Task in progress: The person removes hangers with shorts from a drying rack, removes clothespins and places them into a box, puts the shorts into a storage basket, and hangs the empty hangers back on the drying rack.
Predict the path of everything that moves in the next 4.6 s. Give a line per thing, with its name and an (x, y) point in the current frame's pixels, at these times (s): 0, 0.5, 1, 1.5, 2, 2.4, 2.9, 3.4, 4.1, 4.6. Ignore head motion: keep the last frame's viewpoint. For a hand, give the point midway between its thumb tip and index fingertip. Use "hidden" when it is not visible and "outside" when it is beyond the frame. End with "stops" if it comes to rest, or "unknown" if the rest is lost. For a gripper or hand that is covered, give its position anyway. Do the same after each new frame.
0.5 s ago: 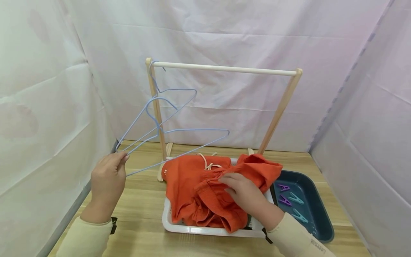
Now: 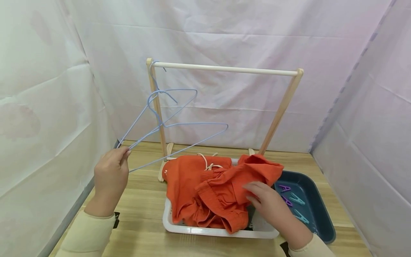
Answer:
light blue wire hanger: (164, 139) (168, 133) (171, 129) (174, 120) (178, 115) (185, 109) (187, 104) (187, 102) (193, 103) (194, 106)
left hand: (126, 150) (131, 144) (134, 139) (137, 128) (142, 121) (150, 114) (154, 109) (157, 107) (163, 107) (165, 110)
right hand: (245, 195) (264, 204) (273, 209) (275, 211) (274, 213) (273, 213) stops

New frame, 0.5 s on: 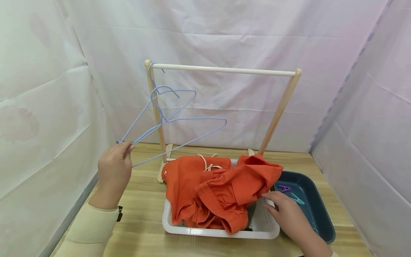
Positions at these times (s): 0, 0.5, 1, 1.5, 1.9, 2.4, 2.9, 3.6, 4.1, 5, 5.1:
light blue wire hanger: (167, 134) (170, 130) (173, 121) (177, 116) (183, 110) (186, 105) (186, 103) (192, 104) (193, 106) (194, 113) (195, 112)
left hand: (129, 145) (132, 140) (136, 129) (141, 122) (148, 115) (152, 110) (155, 108) (162, 108) (164, 111) (165, 115) (166, 116)
right hand: (263, 204) (273, 209) (274, 211) (274, 213) (273, 213) stops

